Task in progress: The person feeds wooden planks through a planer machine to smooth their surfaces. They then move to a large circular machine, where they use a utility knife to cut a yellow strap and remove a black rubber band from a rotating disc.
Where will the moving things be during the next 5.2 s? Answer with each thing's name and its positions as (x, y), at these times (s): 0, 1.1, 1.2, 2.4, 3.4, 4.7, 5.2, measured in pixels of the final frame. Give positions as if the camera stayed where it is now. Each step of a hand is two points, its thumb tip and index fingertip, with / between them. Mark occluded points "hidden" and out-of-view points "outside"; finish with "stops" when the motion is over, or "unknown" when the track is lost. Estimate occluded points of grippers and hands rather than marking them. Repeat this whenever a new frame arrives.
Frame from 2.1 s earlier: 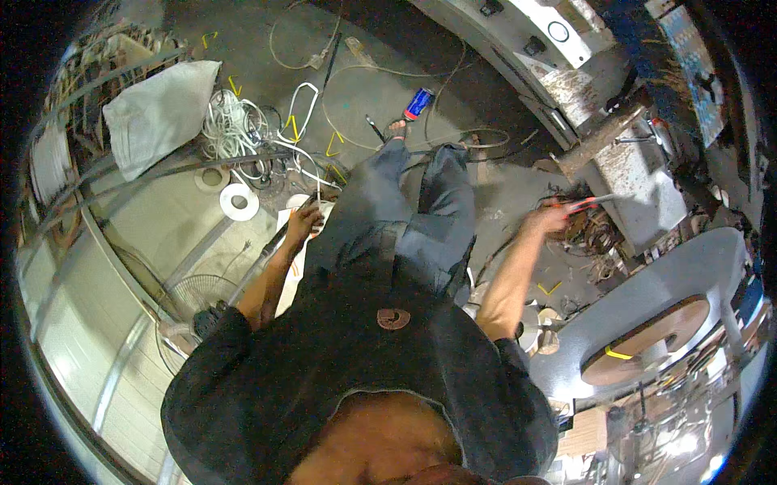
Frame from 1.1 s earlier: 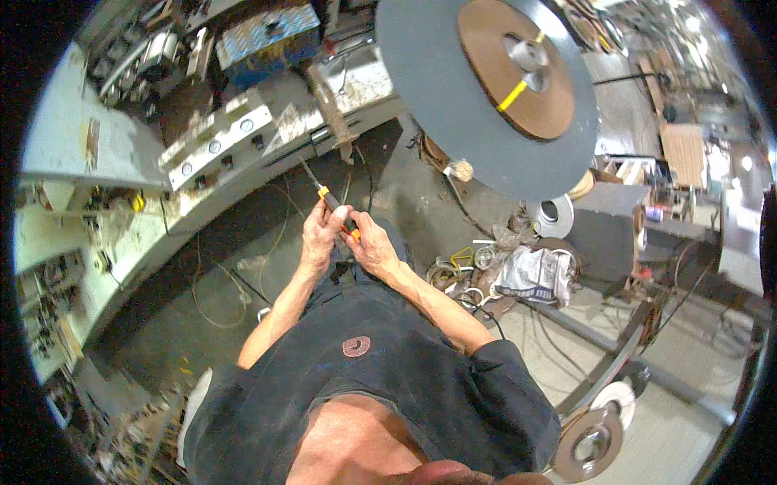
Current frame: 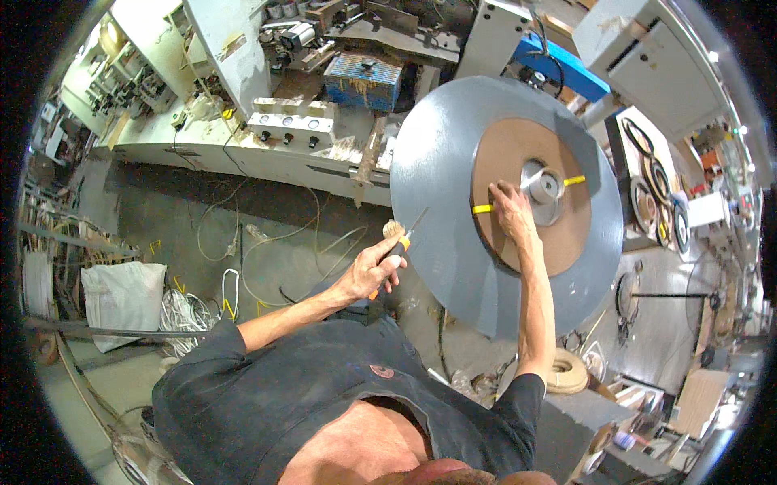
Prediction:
orange and black utility knife: (398, 249) (488, 230) (490, 229) (494, 264) (500, 156) (565, 203) (559, 204)
yellow plastic strap: (483, 209) (476, 210) (477, 208) (485, 216) (694, 210) hidden hidden
yellow plastic strap: (574, 181) (574, 181) (574, 181) (574, 181) (574, 181) (562, 197) (565, 202)
left hand: (396, 260)/(402, 236) (489, 247)/(482, 217) (492, 245)/(486, 215) (494, 272)/(485, 243) (509, 191)/(481, 155) (561, 215)/(562, 188) (560, 209)/(556, 190)
right hand: (499, 203)/(493, 186) (489, 208)/(491, 202) (489, 207)/(491, 201) (515, 185)/(514, 181) (671, 222)/(659, 210) (560, 191)/(561, 189) (560, 189)/(563, 185)

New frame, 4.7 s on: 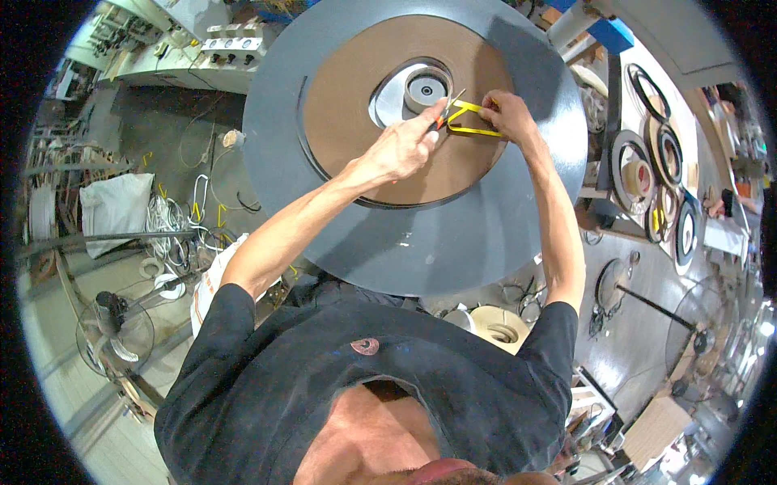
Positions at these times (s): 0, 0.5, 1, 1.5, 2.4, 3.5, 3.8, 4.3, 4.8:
orange and black utility knife: (443, 118) (453, 123) (454, 133) (446, 137) (447, 152) (429, 211) (283, 226) (234, 204) (203, 190)
yellow plastic strap: (471, 116) (473, 124) (475, 119) (473, 115) (496, 124) (627, 325) (348, 205) (77, 235) hidden
brown edge banding roll: (407, 109) (407, 109) (407, 109) (407, 109) (407, 109) (407, 109) (407, 109) (407, 109) (416, 124)
left hand: (430, 133)/(443, 98) (448, 129)/(458, 105) (447, 149)/(458, 122) (437, 153)/(446, 122) (443, 178)/(450, 135) (422, 232)/(415, 185) (285, 245)/(270, 218) (214, 258)/(219, 248) (209, 192)/(208, 196)
right hand: (481, 112)/(486, 110) (478, 108)/(484, 104) (476, 116)/(481, 112) (479, 114)/(482, 110) (516, 115)/(517, 111) (677, 276)/(681, 245) (550, 121)/(546, 57) (169, 270)/(155, 261) (324, 178)/(323, 157)

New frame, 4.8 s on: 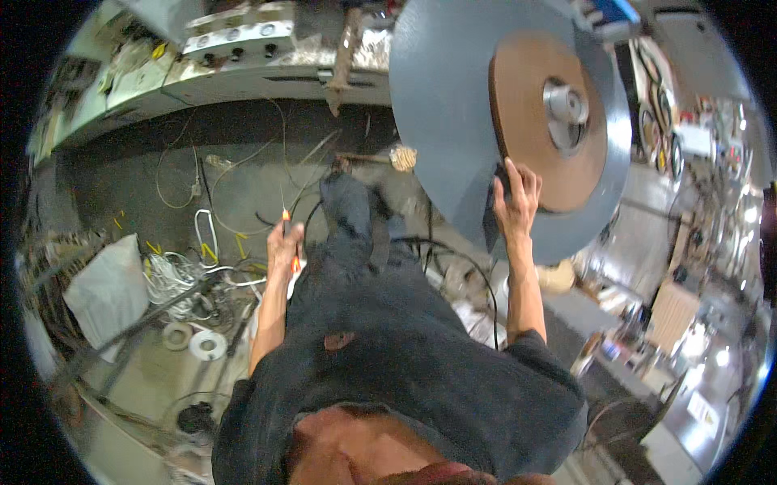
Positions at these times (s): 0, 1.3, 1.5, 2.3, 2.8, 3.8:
orange and black utility knife: (287, 226) (393, 58) (392, 55) (388, 42) stops
brown edge banding roll: (550, 121) (551, 121) (544, 112) (547, 57) (546, 56) (543, 101)
left hand: (301, 225)/(297, 231) (382, 72)/(386, 64) (383, 58)/(382, 58) outside (349, 14)/(358, 21) (480, 62)/(476, 74)
right hand: (502, 180)/(509, 161) (487, 154)/(490, 153) (480, 145)/(485, 142) outside outside (575, 189)/(580, 189)

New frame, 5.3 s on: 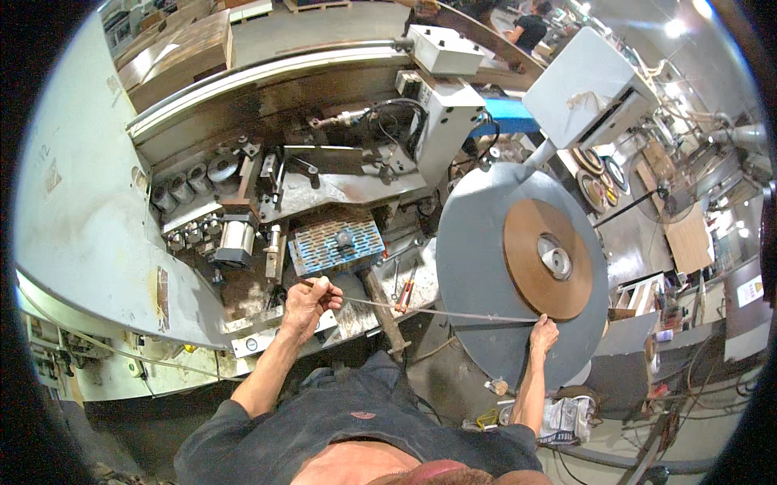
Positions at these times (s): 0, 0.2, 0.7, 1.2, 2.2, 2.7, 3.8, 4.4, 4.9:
brown edge banding roll: (548, 259) (550, 260) (546, 268) (547, 271) (545, 274) (546, 273) (541, 251) (538, 244) (534, 252)
left hand: (324, 279)/(332, 290) (302, 277)/(314, 288) (248, 200)/(255, 204) (261, 137)/(267, 139) (295, 130)/(301, 133) (302, 148)/(308, 151) (341, 161)/(328, 161) (358, 175)/(328, 169) (344, 159)/(321, 168)
right hand: (546, 314)/(545, 322) (541, 305)/(538, 318) (476, 298)/(480, 310) (470, 214)/(451, 219) (522, 253)/(541, 256) (518, 249)/(533, 240) (363, 167)/(346, 153) (371, 167)/(374, 165) (363, 176)/(354, 180)

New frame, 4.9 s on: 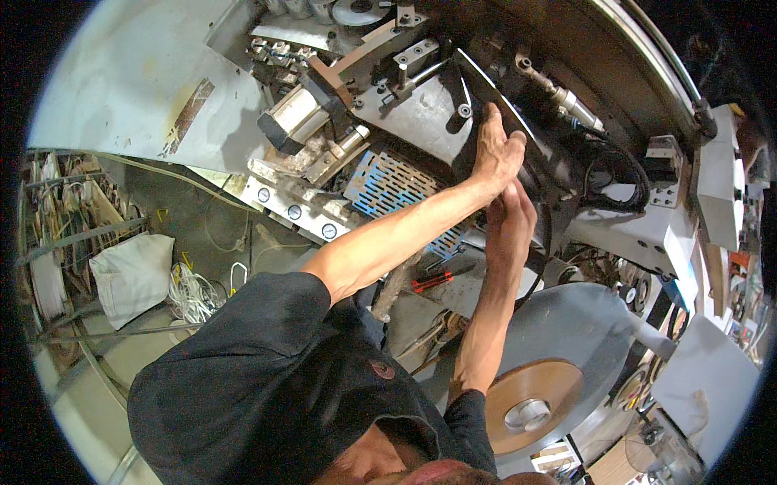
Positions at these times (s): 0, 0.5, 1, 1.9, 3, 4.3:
left hand: (521, 134)/(489, 107) (496, 167)/(479, 123) (416, 216)/(418, 180) (348, 245)/(363, 224) (334, 257)/(345, 246) (318, 299)/(329, 295)
right hand: (516, 183)/(505, 168) (515, 127)/(501, 115) (513, 154)/(502, 140) (498, 76)/(494, 71) (501, 220)/(497, 204) (344, 342)/(346, 335)

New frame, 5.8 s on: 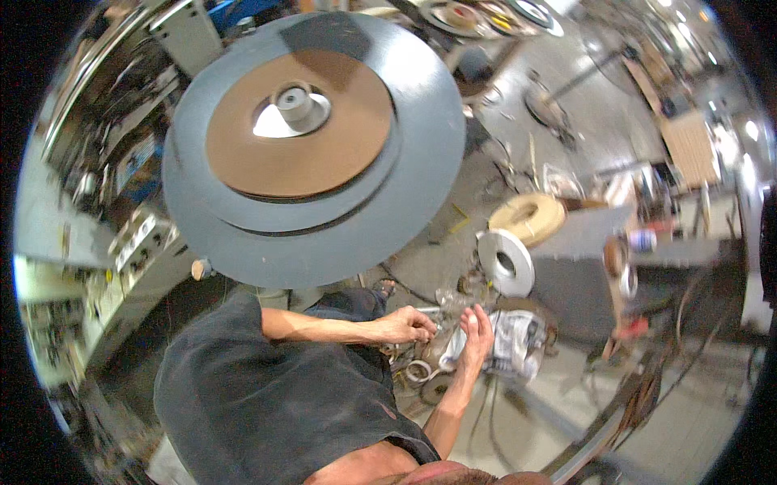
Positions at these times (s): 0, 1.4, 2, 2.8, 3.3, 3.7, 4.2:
left hand: (428, 337)/(434, 333) (553, 157)/(550, 156) (576, 101)/(573, 103) (594, 69)/(591, 71) (582, 44)/(580, 45) (549, 7)/(547, 8) outside
right hand: (472, 316)/(478, 306) (682, 72)/(686, 43) (663, 39)/(666, 24) (577, 76)/(572, 77) (553, 48)/(548, 50) (529, 29)/(529, 30) (524, 19)/(526, 20)

